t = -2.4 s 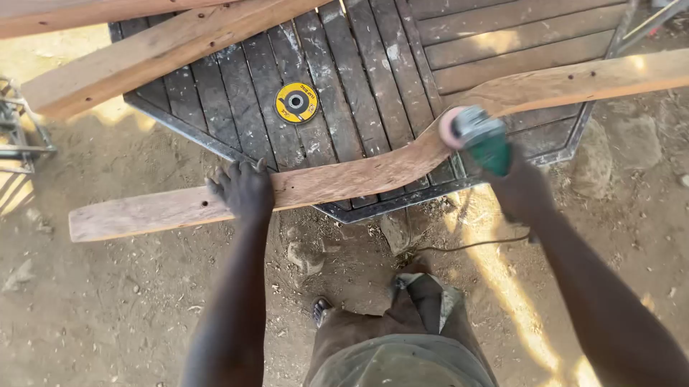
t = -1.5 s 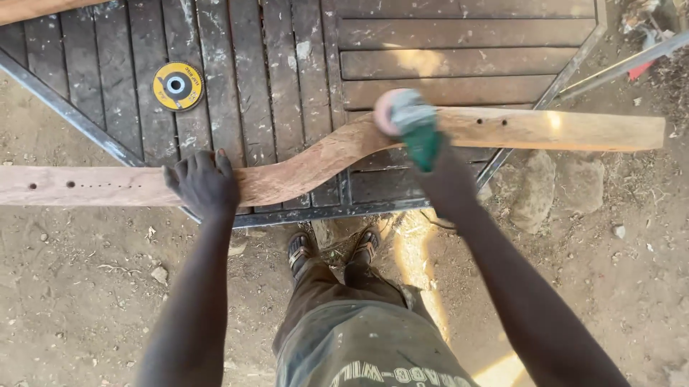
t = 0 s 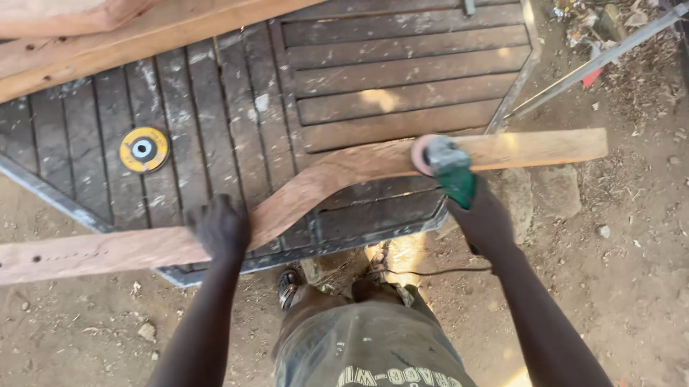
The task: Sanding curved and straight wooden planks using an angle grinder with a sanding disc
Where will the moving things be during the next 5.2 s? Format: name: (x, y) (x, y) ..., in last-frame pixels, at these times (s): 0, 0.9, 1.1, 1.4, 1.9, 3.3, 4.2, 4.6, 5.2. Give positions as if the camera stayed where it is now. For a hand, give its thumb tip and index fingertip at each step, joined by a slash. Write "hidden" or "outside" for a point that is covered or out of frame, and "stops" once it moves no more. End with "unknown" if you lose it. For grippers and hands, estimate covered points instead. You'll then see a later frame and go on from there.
green angle grinder: (452, 175) (436, 169) (523, 144) (468, 152) (484, 159) (389, 166) (441, 199) (380, 210) (450, 214)
long curved wooden plank: (295, 198) (310, 189) (307, 190) (304, 191) (305, 188) (284, 206) (283, 199) (238, 204) (198, 207)
left hand: (241, 200)/(231, 205) (322, 212)/(297, 172) (322, 208)/(295, 173) (319, 209)/(293, 175) (318, 212)/(292, 175) (219, 270)/(210, 228) (282, 236)/(265, 186) (228, 243)/(212, 203) (321, 159)/(310, 162)
right hand: (446, 202)/(471, 182) (428, 191)/(446, 172) (502, 168)/(532, 156) (452, 181)/(483, 160) (474, 188)/(500, 163) (370, 193)/(398, 199) (419, 217)/(452, 215) (372, 239)/(403, 221) (434, 242)/(465, 234)

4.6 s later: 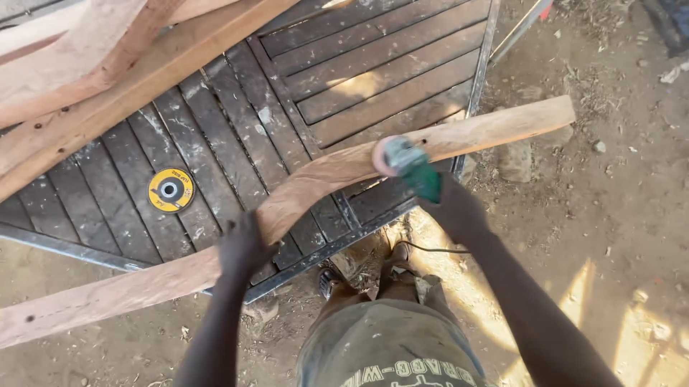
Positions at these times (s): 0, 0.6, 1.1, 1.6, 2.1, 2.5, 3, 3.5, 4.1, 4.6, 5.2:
green angle grinder: (416, 172) (476, 159) (586, 145) (443, 167) (606, 145) (496, 149) (590, 119) (464, 139) (574, 115) (359, 187) (418, 175)
long curved wooden plank: (278, 211) (247, 222) (266, 205) (264, 208) (268, 206) (277, 200) (273, 203) (275, 205) (257, 216) (253, 215) (247, 229)
left hand: (280, 249)/(255, 217) (341, 147)/(330, 154) (361, 139)/(352, 148) (358, 136)/(349, 148) (356, 139)/(350, 150) (360, 135)/(352, 146) (357, 139)/(351, 153) (354, 137)/(349, 151) (349, 140)/(344, 143) (277, 212)/(243, 196) (253, 254)/(216, 232)
right hand: (418, 199)/(438, 176) (470, 187)/(494, 173) (570, 163)/(594, 162) (454, 191)/(464, 169) (587, 157)/(612, 164) (498, 173)/(513, 160) (576, 139)/(597, 135) (474, 165)/(485, 150) (563, 130)/(582, 126) (371, 213)/(378, 177) (408, 206)/(437, 184)

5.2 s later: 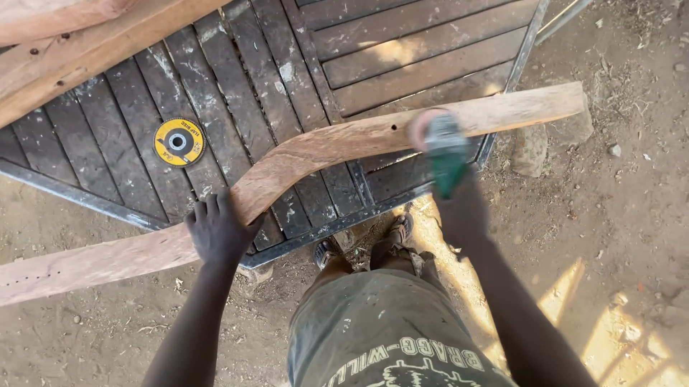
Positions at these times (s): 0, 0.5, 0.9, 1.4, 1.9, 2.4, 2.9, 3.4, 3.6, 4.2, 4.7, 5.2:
green angle grinder: (446, 156) (450, 153) (431, 147) (449, 150) (332, 164) (397, 133) (629, 117) (589, 204) (585, 191) (496, 165) (434, 188) (397, 194)
long curved wooden plank: (256, 191) (257, 188) (252, 192) (252, 191) (253, 191) (253, 191) (253, 191) (300, 169) (335, 155) (331, 168) (341, 156) (334, 154)
left hand: (260, 218)/(224, 190) (261, 217)/(224, 191) (260, 215)/(225, 190) (259, 217)/(223, 190) (261, 217)/(223, 190) (257, 223)/(222, 196) (262, 221)/(220, 199) (305, 205)/(266, 180) (342, 187)/(308, 168) (316, 227)/(287, 195) (144, 270)/(154, 271) (120, 258)/(138, 272)
right hand: (431, 187)/(464, 168) (438, 182)/(459, 178) (412, 180)/(448, 150) (434, 188)/(460, 176) (330, 202)/(351, 183) (388, 172)/(411, 153) (611, 124)/(624, 134) (597, 202)/(574, 204) (586, 195)/(569, 194) (499, 178)/(487, 175) (436, 201)/(431, 196) (392, 212)/(397, 201)

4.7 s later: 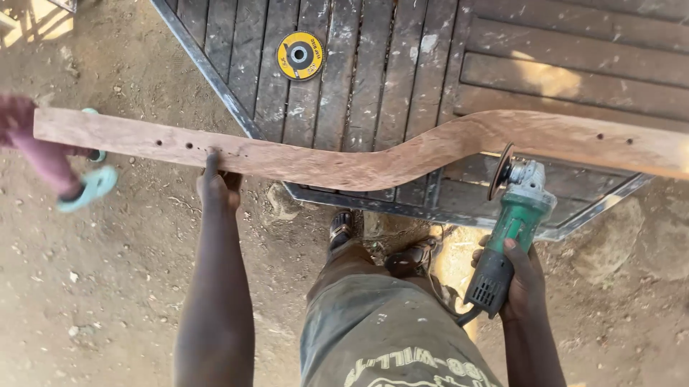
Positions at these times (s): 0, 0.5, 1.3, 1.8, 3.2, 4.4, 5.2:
green angle grinder: (511, 229) (474, 213) (485, 241) (532, 255) (632, 284) (427, 184) (342, 169)
long curved wooden plank: (431, 151) (428, 144) (405, 111) (427, 100) (522, 143) (495, 145) (460, 141)
left hand: (215, 147)/(219, 154) (204, 126)/(207, 147) (209, 114)/(205, 142) (429, 121)/(421, 65) (534, 143)/(521, 116) (273, 152)/(248, 100) (244, 150)/(230, 105)
right hand: (507, 242)/(501, 235) (461, 226)/(469, 219) (466, 258)/(480, 249) (514, 265)/(521, 257) (621, 301)/(600, 284) (398, 221)/(447, 201) (318, 207)/(367, 183)

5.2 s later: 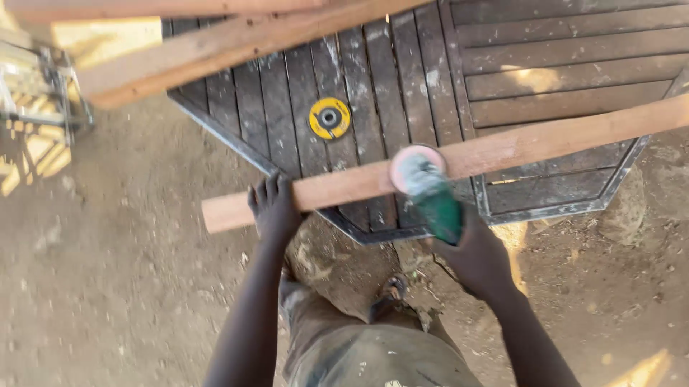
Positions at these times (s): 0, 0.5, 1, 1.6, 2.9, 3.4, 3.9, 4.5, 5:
green angle grinder: (433, 201) (382, 190) (398, 197) (279, 202) (284, 216) (197, 229) (210, 231) (216, 242) (311, 230)
long curved wooden plank: (506, 148) (494, 140) (501, 140) (480, 152) (438, 151) (441, 151) (442, 153) (458, 150) (463, 143)
left hand: (305, 218)/(286, 181) (249, 230)/(237, 194) (231, 231)/(201, 197) (228, 234)/(215, 201) (190, 205)/(221, 205) (190, 205)/(226, 207) (195, 204)/(231, 207) (189, 201)/(231, 208) (185, 198)/(226, 206)
right hand: (428, 240)/(455, 207) (352, 222)/(400, 207) (377, 229)/(423, 208) (267, 239)/(306, 213) (260, 245)/(306, 229) (188, 259)/(225, 224) (197, 265)/(235, 229) (206, 277)/(244, 239) (287, 262)/(335, 237)

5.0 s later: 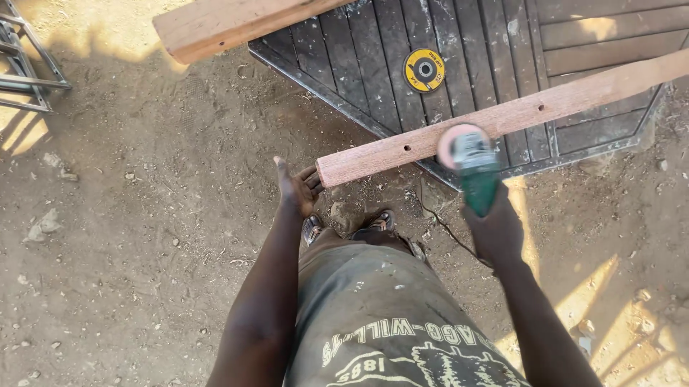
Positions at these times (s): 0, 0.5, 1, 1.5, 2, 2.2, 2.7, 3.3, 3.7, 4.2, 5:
green angle grinder: (477, 177) (428, 184) (440, 167) (469, 166) (423, 184) (446, 182) (627, 135) (498, 172) (566, 150) (443, 173) outside
long curved wooden plank: (603, 88) (608, 92) (610, 88) (608, 90) (604, 92) (604, 95) (628, 88) (614, 89) (613, 89) (609, 95) (636, 84)
left hand: (278, 161)/(317, 166) (277, 162)/(317, 168) (279, 165)/(318, 169) (289, 161)/(321, 169) (292, 168)/(319, 171) (302, 160)/(319, 170) (309, 157)/(314, 171) (304, 157)/(311, 168) (308, 154)/(310, 168) (316, 159)/(326, 171) (475, 111)/(457, 119)
right hand: (461, 208)/(496, 182) (420, 217)/(446, 183) (433, 202)/(465, 166) (463, 197)/(493, 170) (425, 216)/(443, 180) (451, 211)/(467, 177) (602, 158)/(636, 150) (503, 201)/(519, 167) (550, 182)/(584, 160) (451, 204)/(464, 163) outside

